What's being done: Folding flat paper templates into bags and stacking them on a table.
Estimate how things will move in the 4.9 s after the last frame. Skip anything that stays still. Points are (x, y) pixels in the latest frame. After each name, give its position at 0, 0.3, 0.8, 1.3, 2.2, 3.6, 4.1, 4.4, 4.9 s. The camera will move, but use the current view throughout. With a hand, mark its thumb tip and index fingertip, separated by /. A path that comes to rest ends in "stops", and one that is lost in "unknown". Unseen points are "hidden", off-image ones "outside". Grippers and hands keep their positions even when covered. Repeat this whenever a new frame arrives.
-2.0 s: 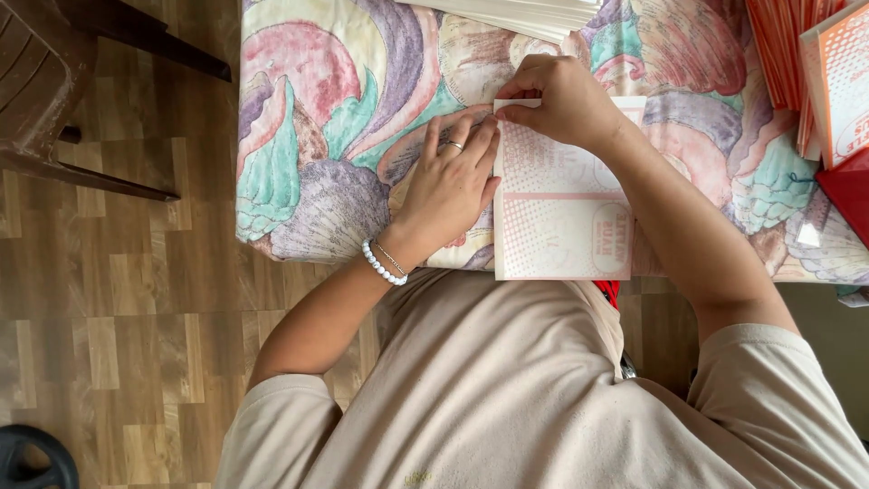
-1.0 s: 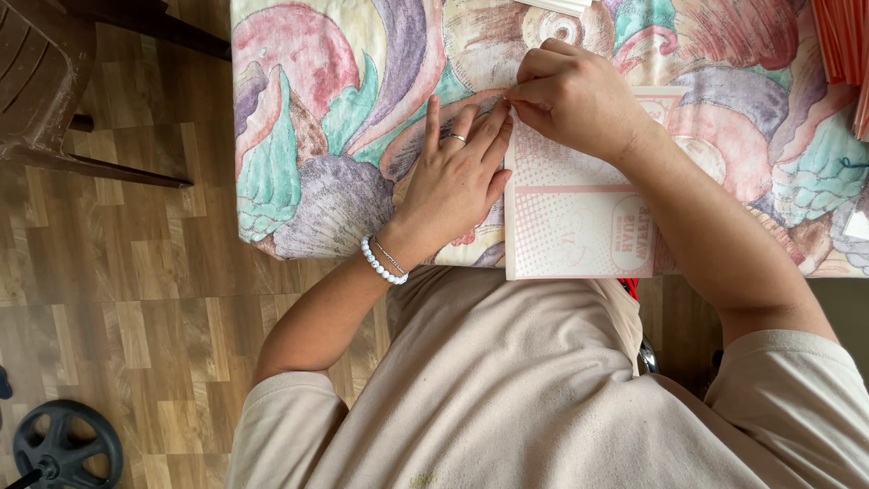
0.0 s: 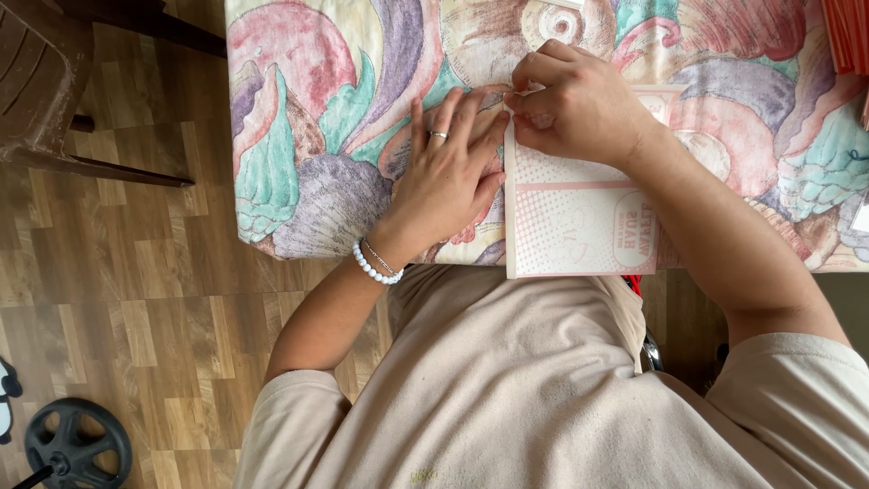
white paper bag template with pink print: (585, 183) (586, 185) (623, 221) (630, 247) (645, 252) (641, 265) (649, 270) (629, 257) (679, 297)
left hand: (501, 173)/(506, 118) (515, 113)/(501, 88) (538, 158)/(544, 139) (559, 194)/(559, 178) (568, 204)/(577, 165) (578, 234)/(584, 216) (586, 245)/(594, 215) (565, 237)/(575, 220) (555, 253)/(563, 235)
right hand: (518, 109)/(517, 112) (527, 92)/(513, 93) (557, 165)/(569, 144) (584, 191)/(594, 170) (583, 191)/(583, 185) (631, 237)/(633, 219) (613, 217)/(625, 216) (642, 211)/(653, 206) (771, 265)/(779, 240)

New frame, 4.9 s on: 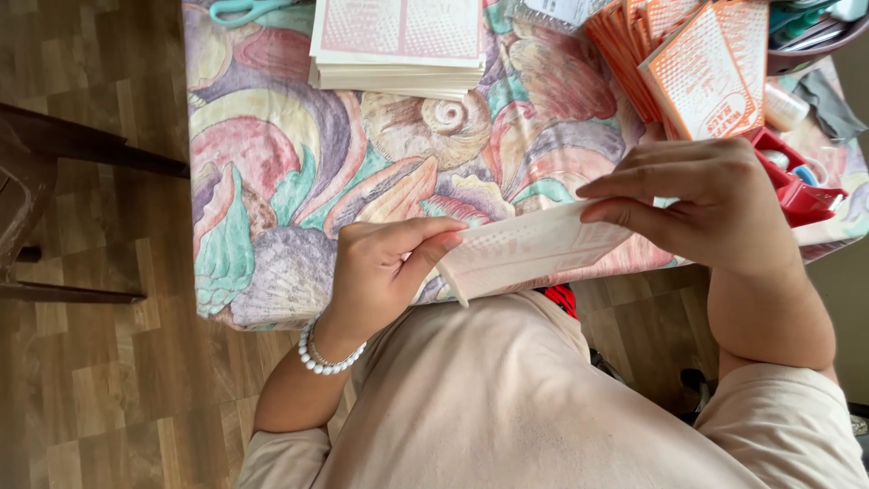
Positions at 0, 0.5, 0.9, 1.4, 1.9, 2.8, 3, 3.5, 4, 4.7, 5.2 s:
white paper bag template with pink print: (543, 251) (550, 283) (513, 209) (514, 205) (513, 205) (513, 204) (516, 203) (515, 206) (514, 205) (512, 214) (509, 215)
left hand: (454, 239)/(459, 227) (466, 211)/(477, 205) (444, 161)/(442, 144) (441, 172)/(463, 144) (454, 173)/(466, 142) (451, 165)/(471, 147) (470, 168)/(472, 156) (470, 164)/(484, 140) (470, 168)/(486, 137) (457, 152)/(481, 126) (468, 142)/(471, 98)
right hand: (588, 215)/(586, 197) (587, 204)/(591, 184) (504, 129)/(503, 128) (536, 125)/(511, 132) (527, 131)/(533, 146) (515, 136)/(528, 137) (532, 119)/(545, 129) (554, 123)/(552, 142) (534, 132)/(510, 128) (566, 139)/(565, 115) (537, 166)/(546, 151)

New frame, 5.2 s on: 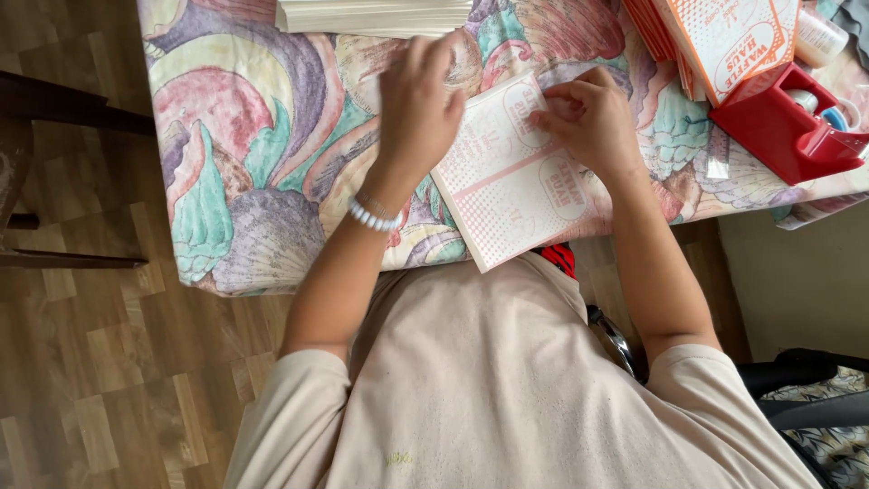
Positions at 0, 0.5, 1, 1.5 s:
white paper bag template with pink print: (505, 171) (500, 181) (508, 147) (529, 135)
left hand: (458, 90)/(458, 37) (433, 183)/(416, 128) (438, 151)/(416, 119) (442, 147)/(447, 132)
right hand: (536, 116)/(546, 98) (530, 133)/(551, 123) (559, 111)/(566, 101) (594, 105)/(595, 89)

